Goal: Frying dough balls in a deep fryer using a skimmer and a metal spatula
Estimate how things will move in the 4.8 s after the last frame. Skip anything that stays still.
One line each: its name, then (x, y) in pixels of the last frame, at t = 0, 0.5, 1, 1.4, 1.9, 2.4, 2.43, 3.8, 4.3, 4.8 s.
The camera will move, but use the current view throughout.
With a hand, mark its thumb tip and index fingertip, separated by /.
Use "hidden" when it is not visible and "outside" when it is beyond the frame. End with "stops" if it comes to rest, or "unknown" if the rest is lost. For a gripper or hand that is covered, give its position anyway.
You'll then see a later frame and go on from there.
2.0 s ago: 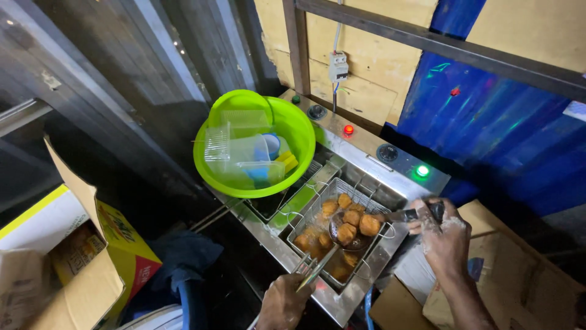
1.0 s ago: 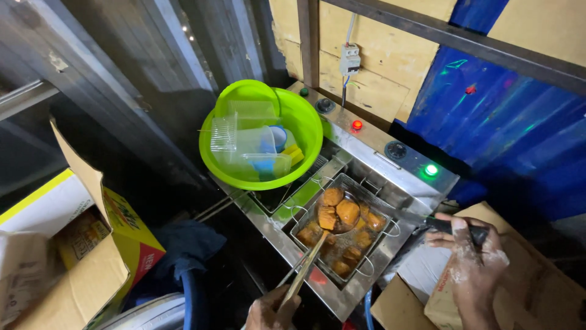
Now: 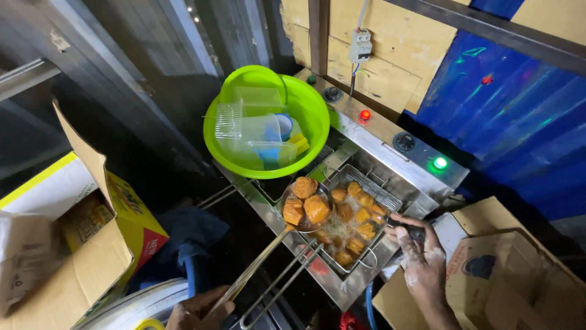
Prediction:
black-handled metal spatula knife: (392, 223) (367, 222) (401, 221) (408, 223) (414, 213) (394, 213) (396, 213) (380, 236) (352, 254) (379, 238)
right hand: (400, 233)/(396, 221) (373, 229)/(369, 218) (404, 216)/(403, 213) (411, 216)/(409, 213) (420, 210)/(423, 205) (391, 210)/(395, 208) (393, 209)/(396, 208) (393, 222)/(396, 219) (355, 257)/(353, 249) (376, 248)/(376, 235)

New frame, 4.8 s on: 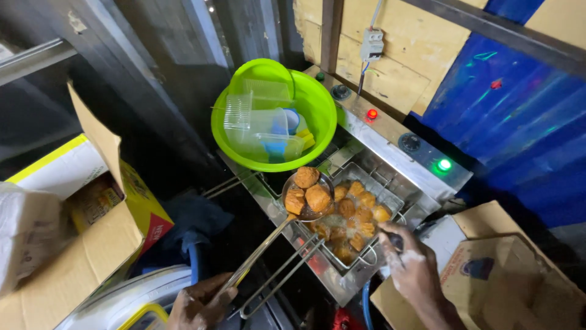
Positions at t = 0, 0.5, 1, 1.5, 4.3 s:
perforated metal skimmer: (289, 218) (290, 217) (290, 219) (292, 219) outside
black-handled metal spatula knife: (385, 235) (347, 268) (411, 229) (414, 240) hidden
round fried dough ball: (306, 177) (306, 175) (306, 177) (309, 178) outside
plump fried dough ball: (318, 198) (318, 196) (319, 198) (320, 199) outside
creased fried dough ball: (294, 201) (294, 199) (295, 201) (297, 202) outside
left hand: (236, 286)/(241, 275) (235, 286)/(241, 275) (234, 288)/(237, 274) (238, 285)/(237, 275) outside
right hand: (381, 245)/(381, 232) (348, 276)/(344, 262) (415, 236)/(419, 226) (417, 246)/(420, 237) outside

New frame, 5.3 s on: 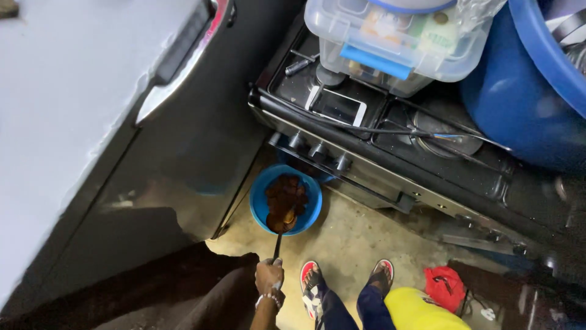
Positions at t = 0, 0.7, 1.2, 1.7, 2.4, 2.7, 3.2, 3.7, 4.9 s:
perforated metal skimmer: (279, 236) (309, 253) (513, 271) outside outside outside outside outside outside
left hand: (281, 260)/(279, 262) (304, 282)/(303, 291) unknown
right hand: (428, 271)/(429, 280) (542, 275)/(543, 270) unknown

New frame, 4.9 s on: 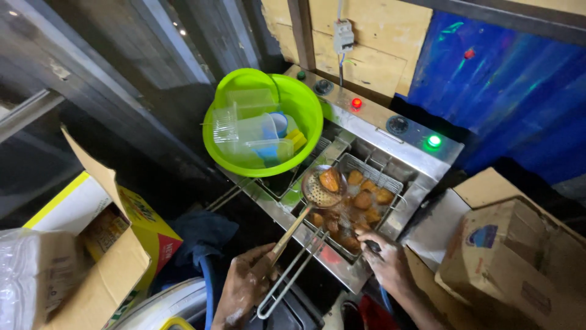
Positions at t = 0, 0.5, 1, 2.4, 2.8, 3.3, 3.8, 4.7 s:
perforated metal skimmer: (309, 208) (310, 204) (346, 225) (333, 231) (335, 238) (340, 241) (343, 235) (339, 228)
black-handled metal spatula knife: (362, 237) (417, 215) (412, 201) (418, 195) (406, 201) (394, 204) (399, 180) (406, 181)
browned fried dough ball: (330, 180) (329, 174) (356, 194) (325, 198) (326, 203) (331, 207) (334, 204) (333, 212)
golden fried dough ball: hidden hidden hidden (341, 204) (344, 210) (349, 216) (351, 211) (349, 200)
left hand: (274, 252)/(283, 247) (274, 250)/(283, 245) (328, 270)/(329, 264) (324, 294)/(328, 289) (330, 311)/(324, 288) (337, 303)/(336, 290) (342, 287)/(346, 286) (339, 283)/(340, 281)
right hand: (364, 246)/(357, 240) (424, 224)/(414, 218) (418, 205)/(415, 195) (434, 188)/(430, 185) (405, 190)/(409, 196) (398, 197)/(402, 196) (409, 177)/(412, 178) (419, 167)/(417, 172)

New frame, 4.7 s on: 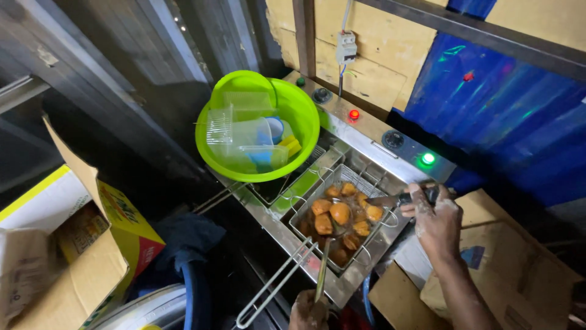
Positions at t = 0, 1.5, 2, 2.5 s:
perforated metal skimmer: (328, 241) (326, 245) (342, 241) (336, 241)
black-handled metal spatula knife: (399, 199) (401, 210) (406, 219) (410, 220)
squarish fried dough ball: hidden (352, 217) (353, 227) (343, 226)
left hand: (325, 298)/(325, 296) (330, 295)/(323, 285) (335, 296)/(342, 295) (328, 293)/(332, 307)
right hand: (413, 186)/(410, 190) (430, 191)/(428, 194) (440, 194)/(434, 200) (458, 211)/(447, 212)

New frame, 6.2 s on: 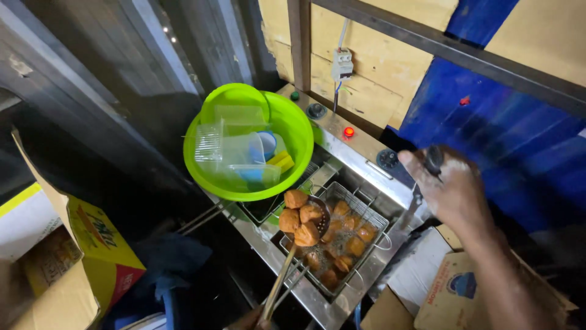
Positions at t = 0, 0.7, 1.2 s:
perforated metal skimmer: (294, 248) (285, 254) (287, 260)
black-handled metal spatula knife: (417, 197) (375, 214) (373, 216)
browned fried dough ball: (289, 220) (279, 225) (281, 229)
small fried dough ball: (295, 198) (285, 202) (287, 207)
left hand: (264, 302)/(265, 319) (257, 327)/(255, 312) outside/(266, 318)
right hand: (403, 156)/(424, 180) (370, 207)/(377, 203) (371, 213)/(374, 209)

